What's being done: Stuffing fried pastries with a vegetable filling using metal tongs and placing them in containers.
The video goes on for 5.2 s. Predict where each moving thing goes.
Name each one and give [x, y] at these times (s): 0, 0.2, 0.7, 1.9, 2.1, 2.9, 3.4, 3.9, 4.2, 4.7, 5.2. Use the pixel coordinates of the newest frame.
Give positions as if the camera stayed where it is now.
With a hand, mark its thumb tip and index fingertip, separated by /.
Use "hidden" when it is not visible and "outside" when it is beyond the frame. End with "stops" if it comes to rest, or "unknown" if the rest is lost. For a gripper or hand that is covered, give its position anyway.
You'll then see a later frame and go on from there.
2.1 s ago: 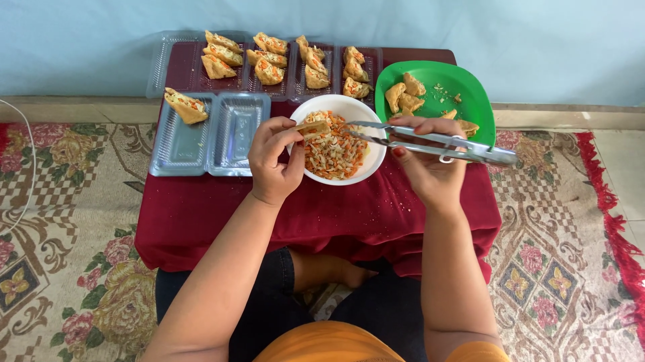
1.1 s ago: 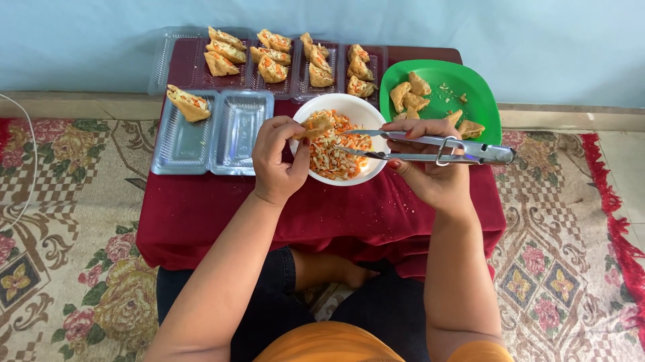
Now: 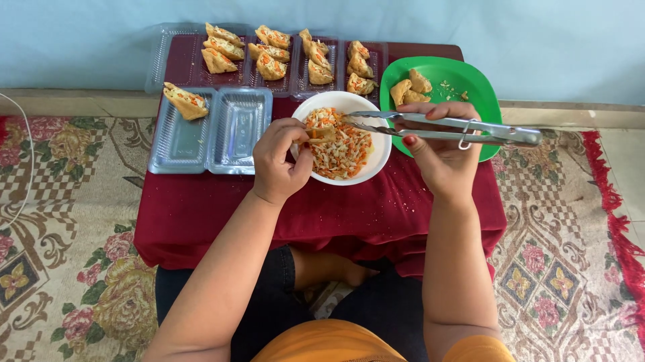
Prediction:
metal tongs: [441, 127] [422, 131] [416, 130] [414, 143] [433, 134] [411, 134] [403, 129] [407, 131] [435, 119] [410, 131] [420, 123]
right hand: [408, 133]/[434, 118] [389, 140]/[415, 120] [386, 141]/[409, 119] [382, 152]/[400, 135] [400, 141]/[425, 123] [374, 142]/[398, 125] [370, 138]/[391, 120] [376, 139]/[399, 120] [421, 126]/[443, 108] [397, 139]/[420, 118] [405, 129]/[426, 111]

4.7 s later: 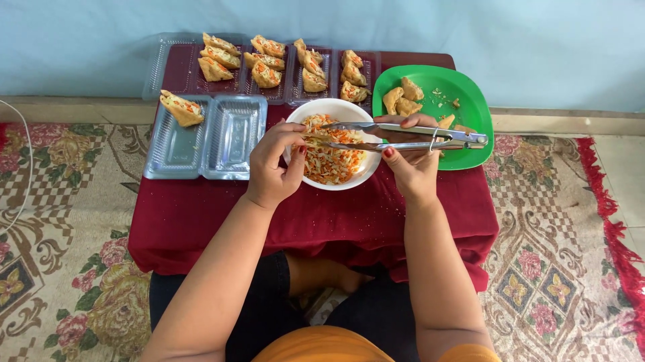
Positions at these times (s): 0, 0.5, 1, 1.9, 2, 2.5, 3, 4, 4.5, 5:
metal tongs: [399, 137] [409, 130] [406, 86] [402, 81] [397, 83] [392, 89] [432, 76] [429, 75] [407, 94] [432, 84]
fried pastry pocket: [317, 139] [314, 132] [316, 87] [312, 89] [313, 92] [314, 91] [320, 100] [317, 100] [318, 100] [322, 108]
left hand: [304, 145]/[302, 146] [301, 142]/[297, 136] [304, 100]/[308, 72] [302, 103]/[300, 89] [303, 104]/[302, 90] [295, 105]/[302, 87] [302, 109]/[311, 95] [305, 117]/[307, 94] [306, 116]/[308, 94] [307, 119]/[313, 101]
right hand: [387, 145]/[409, 125] [395, 135]/[415, 117] [377, 120]/[381, 83] [371, 107]/[383, 80] [367, 109]/[379, 82] [363, 111]/[375, 88] [398, 93]/[425, 67] [395, 106]/[411, 74] [377, 121]/[384, 97] [400, 112]/[416, 86]

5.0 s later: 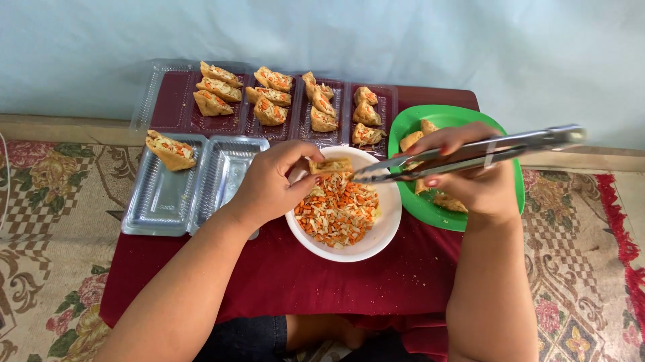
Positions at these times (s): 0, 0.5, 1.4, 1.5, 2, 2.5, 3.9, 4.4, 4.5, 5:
metal tongs: [466, 156] [462, 157] [452, 159] [456, 158] [470, 158] [425, 170] [453, 163] [439, 173] [429, 177] [459, 170]
right hand: [425, 183]/[447, 157] [416, 175]/[449, 148] [411, 177]/[439, 152] [415, 174]/[443, 150] [428, 192]/[449, 153] [386, 197]/[396, 168] [407, 183]/[436, 155] [400, 202]/[409, 175] [389, 203]/[395, 176] [407, 195]/[422, 171]

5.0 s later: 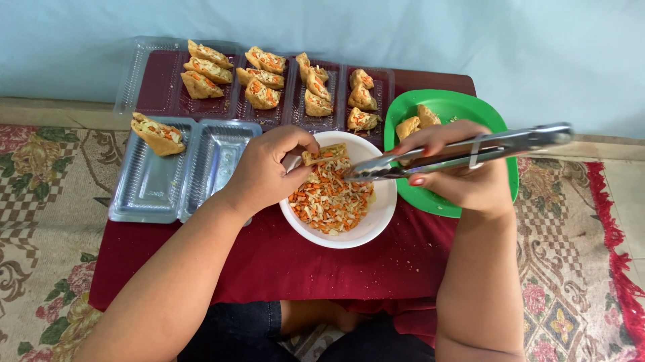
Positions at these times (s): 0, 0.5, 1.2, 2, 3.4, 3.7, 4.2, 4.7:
metal tongs: [459, 154] [456, 154] [447, 157] [432, 159] [453, 154] [449, 154] [443, 154] [439, 155]
right hand: [404, 180]/[421, 155] [399, 169]/[429, 147] [390, 169]/[422, 150] [382, 169]/[407, 147] [405, 172]/[435, 141] [395, 170]/[422, 143] stops

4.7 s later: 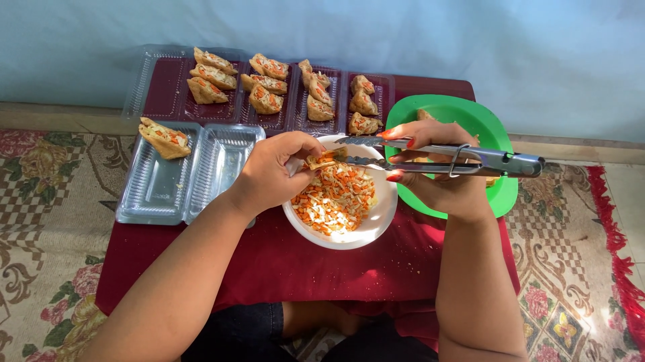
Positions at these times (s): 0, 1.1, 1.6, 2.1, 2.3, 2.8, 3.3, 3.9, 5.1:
metal tongs: [439, 158] [468, 155] [416, 166] [424, 165] [415, 166] [416, 166] [433, 165] [416, 171] [468, 153]
left hand: [310, 170]/[319, 156] [312, 164]/[318, 147] [313, 166]/[316, 148] [313, 167]/[316, 148] [311, 166]/[316, 148] [312, 168]/[317, 150] [311, 166]/[317, 149] [313, 167]/[316, 151] [314, 161]/[324, 142]
right hand: [395, 172]/[421, 145] [420, 186]/[446, 147] [370, 190]/[384, 169] [371, 185]/[390, 170] [365, 186]/[383, 171] [368, 188]/[385, 169] [378, 184]/[396, 165] [375, 187]/[390, 177] [422, 167]/[460, 139]

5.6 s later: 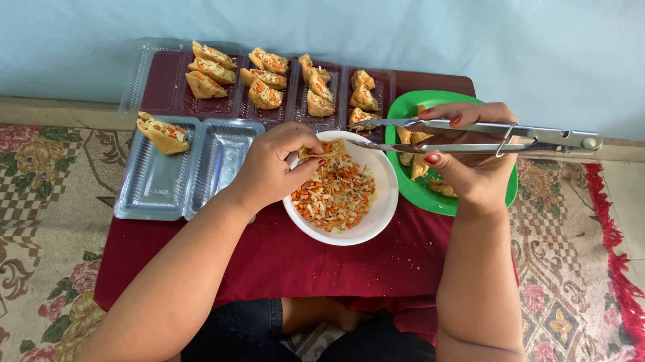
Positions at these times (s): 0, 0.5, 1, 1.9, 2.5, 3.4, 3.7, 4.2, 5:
metal tongs: [474, 137] [465, 136] [436, 144] [455, 144] [434, 150] [452, 154] [477, 147] [473, 144] [467, 146]
left hand: [316, 158]/[319, 150] [321, 152]/[327, 140] [323, 156]/[328, 147] [318, 158]/[314, 147] [318, 157]/[316, 147] [321, 162]/[319, 146] [318, 155]/[329, 132] [316, 156]/[325, 142] [318, 154]/[323, 144]
right hand: [428, 152]/[466, 122] [422, 160]/[448, 126] [403, 163]/[418, 132] [418, 166]/[439, 134] [398, 169]/[417, 141] [419, 167]/[449, 143] [450, 161]/[479, 134] [434, 159]/[464, 132] [427, 164]/[457, 134]

